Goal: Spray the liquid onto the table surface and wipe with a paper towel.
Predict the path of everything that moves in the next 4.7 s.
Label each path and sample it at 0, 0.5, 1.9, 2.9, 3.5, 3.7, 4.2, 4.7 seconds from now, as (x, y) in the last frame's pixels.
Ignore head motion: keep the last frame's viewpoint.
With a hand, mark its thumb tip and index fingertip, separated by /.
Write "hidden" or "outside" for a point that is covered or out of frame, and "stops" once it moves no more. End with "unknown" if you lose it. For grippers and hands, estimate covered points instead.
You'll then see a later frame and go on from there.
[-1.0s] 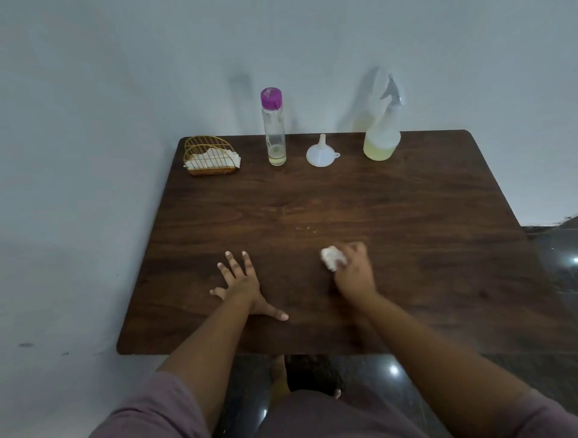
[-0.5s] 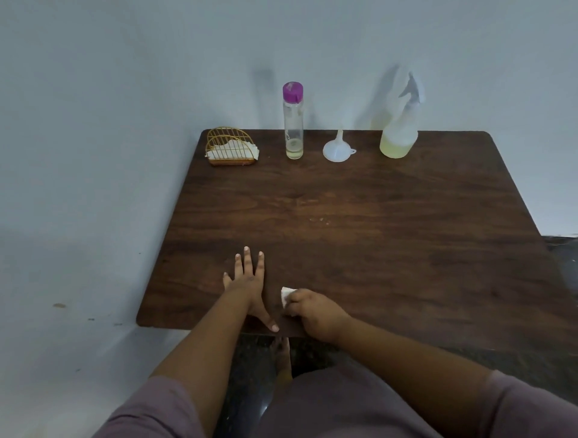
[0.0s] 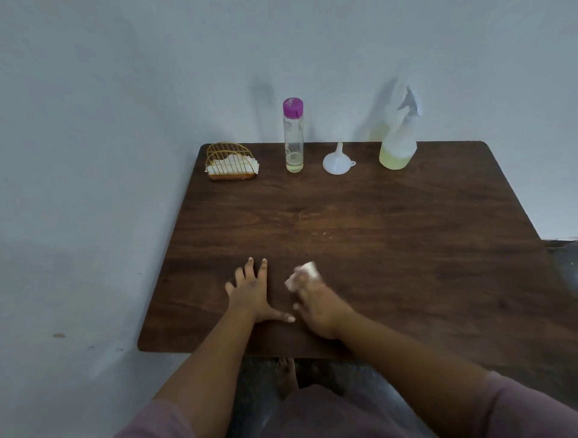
crumpled white paper towel: (303, 275) (359, 232) (293, 234) (414, 260) (409, 271) (316, 285) (308, 271) (279, 250)
left hand: (291, 322)/(263, 259) (298, 241)/(284, 226) (283, 232)/(280, 203) (283, 242)/(279, 229) (308, 301)/(266, 257) (312, 328)/(267, 262) (280, 281)/(256, 256) (256, 255)/(242, 236)
right hand: (298, 300)/(296, 269) (338, 239)/(356, 227) (280, 255)/(287, 230) (384, 267)/(414, 252) (377, 280)/(406, 262) (309, 314)/(309, 279) (300, 301)/(299, 268) (268, 279)/(274, 246)

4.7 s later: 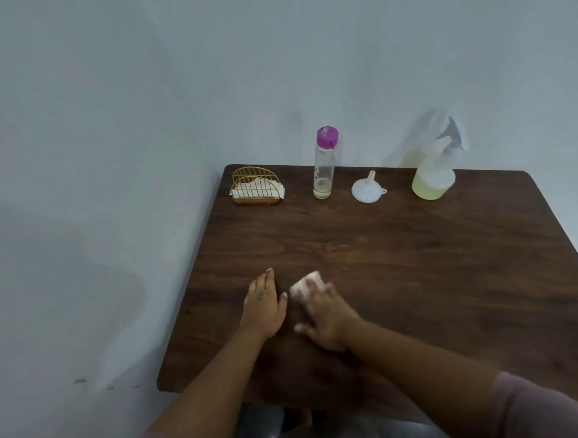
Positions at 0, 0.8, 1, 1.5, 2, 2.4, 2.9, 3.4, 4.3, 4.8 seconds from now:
crumpled white paper towel: (307, 285) (340, 232) (444, 243) (386, 260) (353, 306) (439, 339) (450, 342) (430, 321) (484, 298) outside
left hand: (283, 290)/(269, 267) (305, 257)/(296, 239) (312, 263)/(303, 243) (327, 273)/(318, 251) (342, 308)/(328, 285) (355, 336)/(339, 309) (367, 358)/(348, 326) (374, 355)/(362, 316) (465, 285)/(454, 256) outside
right hand: (296, 318)/(302, 279) (325, 249)/(336, 225) (413, 247)/(441, 238) (366, 276)/(384, 252) (334, 338)/(347, 301) (399, 350)/(429, 325) (431, 356)/(441, 332) (440, 339)/(426, 320) (484, 300)/(479, 291) outside

